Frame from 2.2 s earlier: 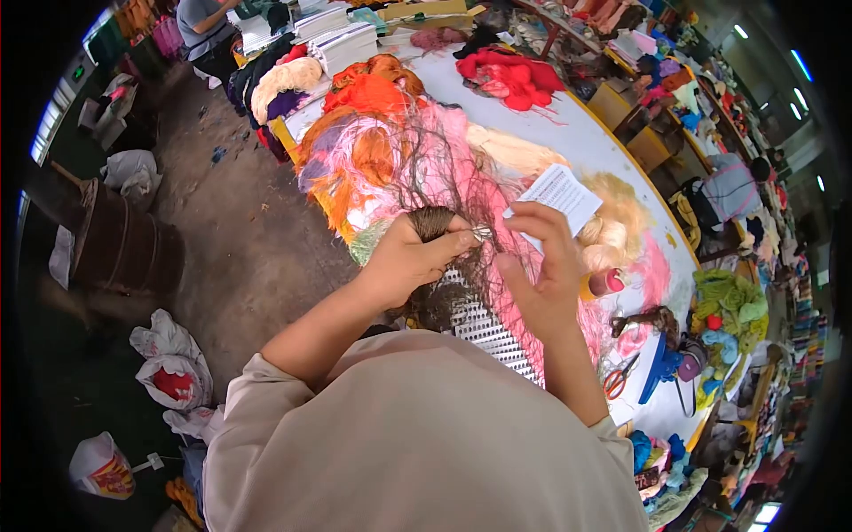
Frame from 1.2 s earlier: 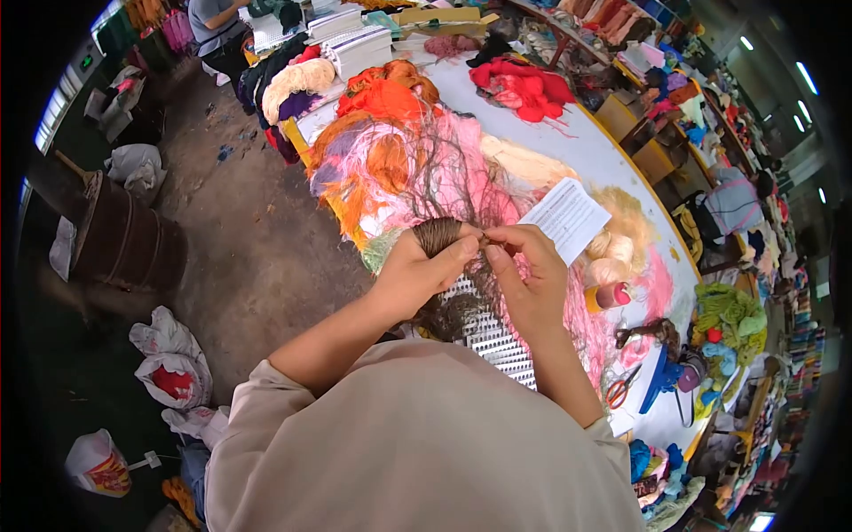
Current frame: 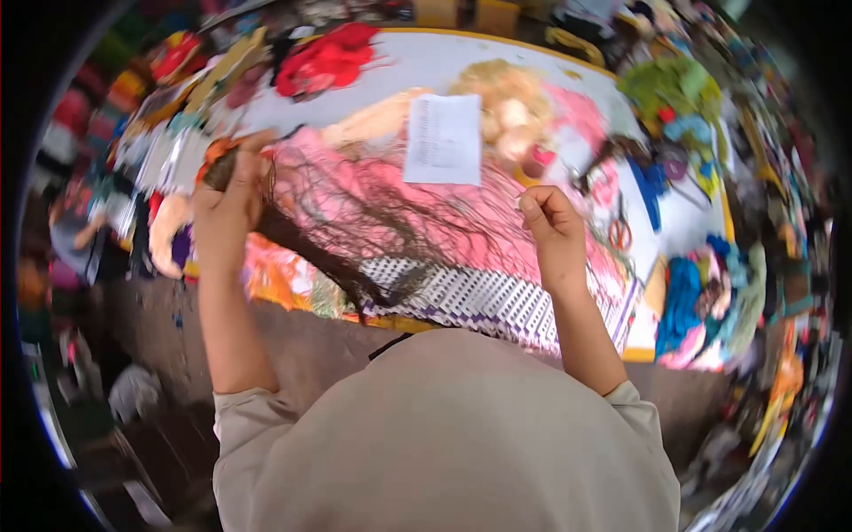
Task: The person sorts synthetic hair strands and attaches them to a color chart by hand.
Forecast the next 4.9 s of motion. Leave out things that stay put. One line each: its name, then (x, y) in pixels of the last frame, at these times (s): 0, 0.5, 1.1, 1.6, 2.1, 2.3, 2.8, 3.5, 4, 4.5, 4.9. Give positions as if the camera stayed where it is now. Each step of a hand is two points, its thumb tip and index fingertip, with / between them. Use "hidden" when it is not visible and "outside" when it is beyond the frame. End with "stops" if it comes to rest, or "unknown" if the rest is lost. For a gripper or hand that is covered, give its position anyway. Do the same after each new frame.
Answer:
brown strand bundle: (306, 246) (410, 235) (507, 259) (532, 283) (550, 292) (538, 289) (547, 289) (547, 291) (518, 266) (397, 218) (384, 204)
small yellow label: (519, 201) (644, 406) (675, 421) (692, 413) (671, 420) (670, 414) hidden hidden hidden hidden hidden
left hand: (250, 158)/(258, 147) (417, 170)/(418, 179) (523, 259)/(515, 268) (547, 290)/(536, 298) (564, 302)/(547, 312) (553, 298)/(543, 303) (559, 299)/(548, 306) (560, 297)/(550, 305) (537, 238)/(556, 247) (447, 206)/(472, 208) (427, 188)/(450, 196)
right hand: (525, 203)/(523, 206) (646, 409)/(647, 407) (676, 424)/(677, 420) (690, 416)/(691, 413) (672, 423)/(672, 423) (671, 416)/(671, 417) (679, 408)/(680, 405) (664, 411)/(665, 410) (612, 335)/(607, 336) (465, 228)/(465, 226) (461, 207)/(458, 210)

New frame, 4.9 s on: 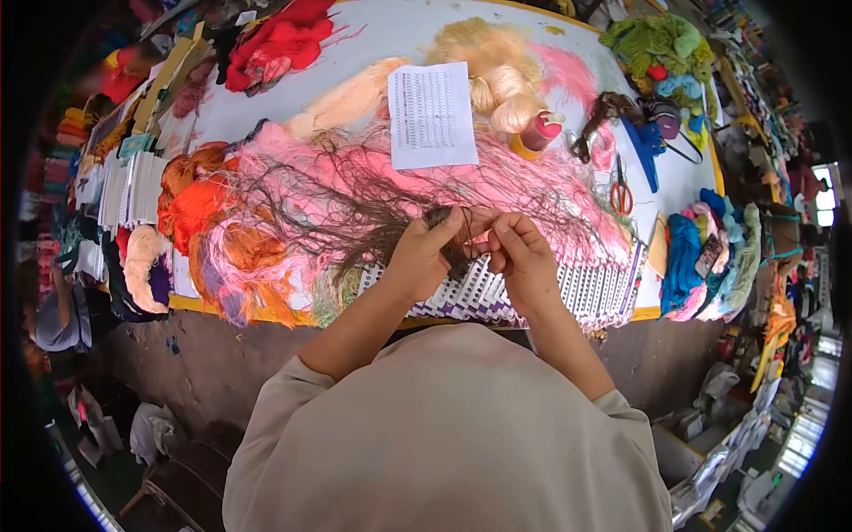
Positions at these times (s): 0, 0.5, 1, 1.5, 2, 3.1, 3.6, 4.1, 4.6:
brown strand bundle: (406, 233) (400, 236) (408, 245) (358, 235) (367, 224) (416, 233) (403, 234) (417, 228) (402, 219)
left hand: (462, 210)/(487, 214) (466, 221)/(485, 218) (471, 229)/(492, 230) (243, 195)/(244, 189) (445, 228)/(451, 230) (499, 261)/(498, 264) (482, 252)/(477, 259) (488, 248)/(491, 255) (460, 221)/(455, 228)
right hand: (501, 226)/(495, 228) (485, 233)/(481, 231) (496, 242)/(492, 243) (656, 270)/(652, 267) (580, 265)/(579, 261) (508, 259)/(508, 256) (503, 262)/(502, 262) (502, 264)/(501, 263) (495, 272)/(500, 264)

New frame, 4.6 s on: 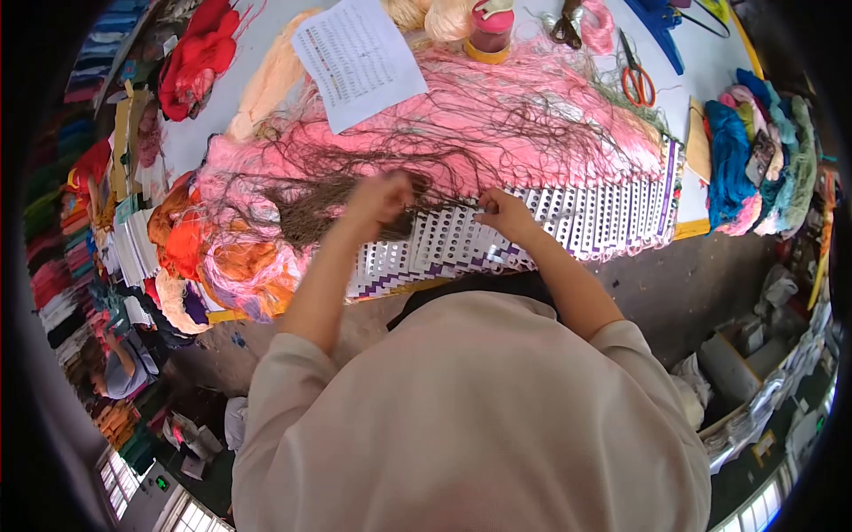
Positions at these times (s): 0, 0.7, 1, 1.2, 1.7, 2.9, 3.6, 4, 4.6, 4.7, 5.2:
brown strand bundle: (330, 207) (311, 238) (312, 241) (311, 242) (321, 237) (302, 238) (310, 235) (300, 238) (295, 244) (290, 245) (287, 248)
left hand: (402, 182)/(399, 191) (387, 217)/(406, 224) (382, 226)/(400, 231) (383, 233)/(398, 236) (390, 234)/(405, 240) (393, 243)/(408, 250) (391, 239)/(407, 245) (396, 237)/(410, 243) (391, 252)/(403, 260) (387, 251)/(400, 259) (386, 258)/(399, 260)
right hand: (477, 220)/(484, 207) outside outside outside outside outside outside unknown

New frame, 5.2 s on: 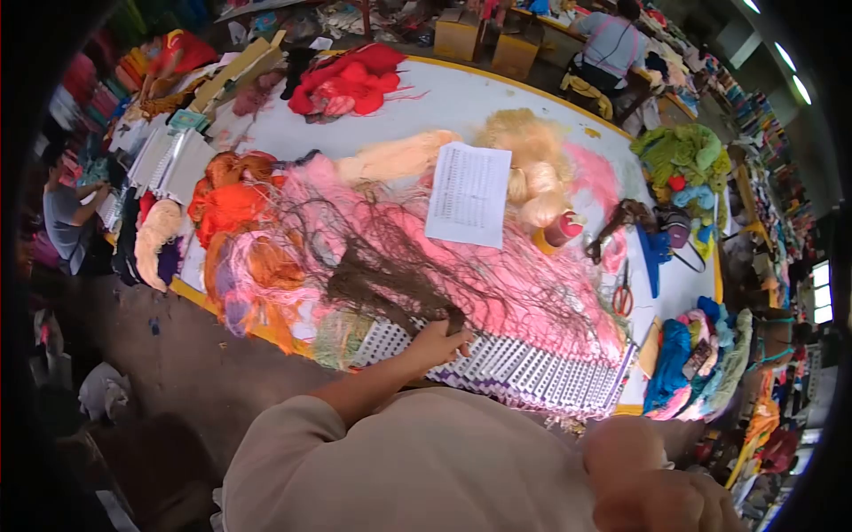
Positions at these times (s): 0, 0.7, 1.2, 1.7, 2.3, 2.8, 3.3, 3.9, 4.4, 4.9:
brown strand bundle: (386, 286) (400, 289) (407, 288) (391, 288) (380, 289) (386, 287) (388, 280) (412, 292) (408, 289) (401, 293)
left hand: (467, 335)/(469, 342) (466, 334)/(468, 344) (465, 330)/(467, 339) (466, 331)/(468, 338) (465, 335)/(465, 340) (463, 331)/(466, 340) (464, 270)/(482, 270) (482, 285)/(509, 290) (477, 285)/(505, 290) (476, 293)/(497, 292)

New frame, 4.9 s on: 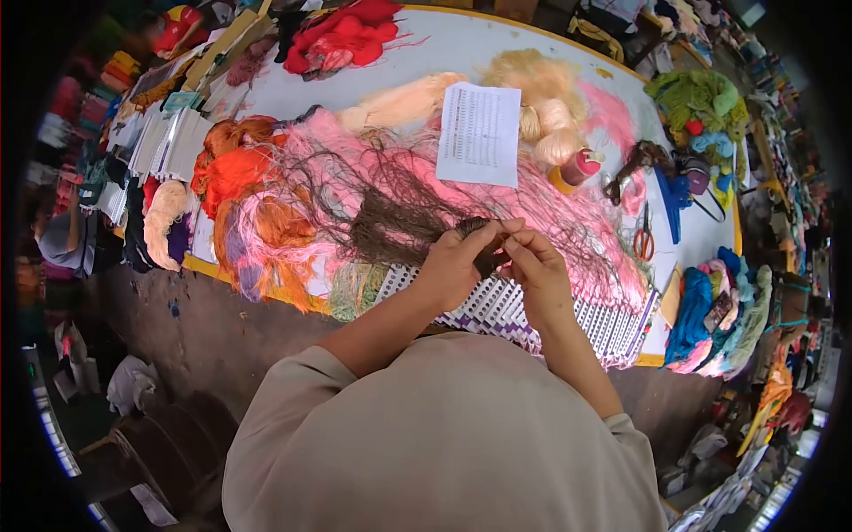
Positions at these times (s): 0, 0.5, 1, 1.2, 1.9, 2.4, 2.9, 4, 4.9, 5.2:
brown strand bundle: (410, 233) (410, 237) (425, 235) (383, 224) (438, 250) (459, 247) (467, 241) (419, 236) (445, 291) (446, 306)
left hand: (492, 227)/(514, 227) (492, 235)/(513, 240) (394, 198)/(400, 197) (282, 174)/(290, 168) (519, 289)/(512, 290) (529, 282)/(525, 288) (530, 271)/(532, 276) (470, 268)/(473, 277) (537, 340)/(534, 349) (519, 355)/(518, 367)
right hand: (512, 243)/(507, 242) (512, 256)/(504, 255) (622, 264)/(614, 267) (689, 313)/(686, 318) (541, 284)/(542, 282) (536, 285)/(538, 284) (533, 288)/(535, 287) (517, 298)/(522, 294) (544, 362)/(540, 358) (528, 364)/(524, 360)

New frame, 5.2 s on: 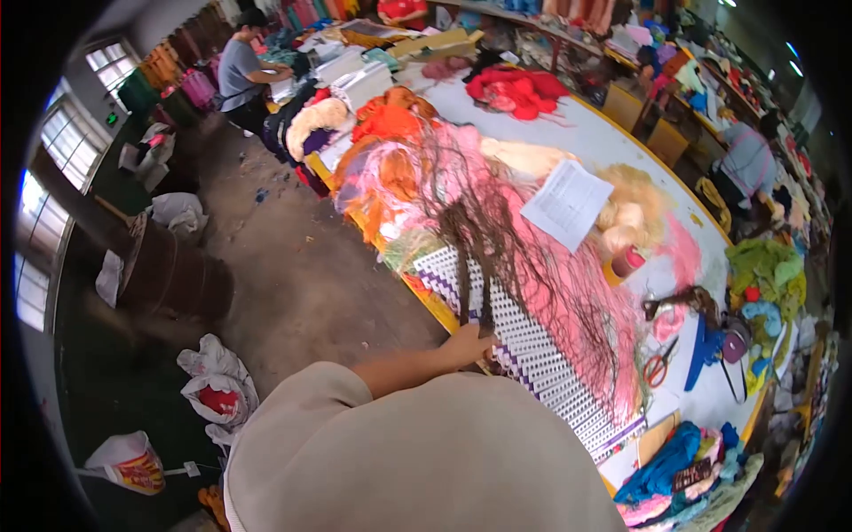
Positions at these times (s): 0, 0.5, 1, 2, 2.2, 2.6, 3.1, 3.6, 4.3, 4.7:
brown strand bundle: (469, 259) (453, 247) (441, 211) (469, 154) (462, 154) (459, 153) (461, 154) (460, 188) (497, 249) (506, 253)
left hand: (495, 340)/(487, 352) (471, 324)/(465, 335) (441, 244)/(443, 253) (499, 160)/(517, 178) (494, 158)/(512, 179) (488, 160)/(506, 179) (491, 168)/(499, 178) (432, 122)/(430, 120) (541, 325)/(533, 324) (546, 326)/(542, 328)
right hand: (496, 371)/(496, 371) (430, 290)/(432, 291) (443, 235)/(448, 241) (499, 188)/(504, 188) (492, 181)/(493, 181) (488, 176)/(488, 177) (491, 181)/(489, 183) (647, 455)/(644, 458) (549, 328)/(550, 329) (550, 331)/(551, 331)

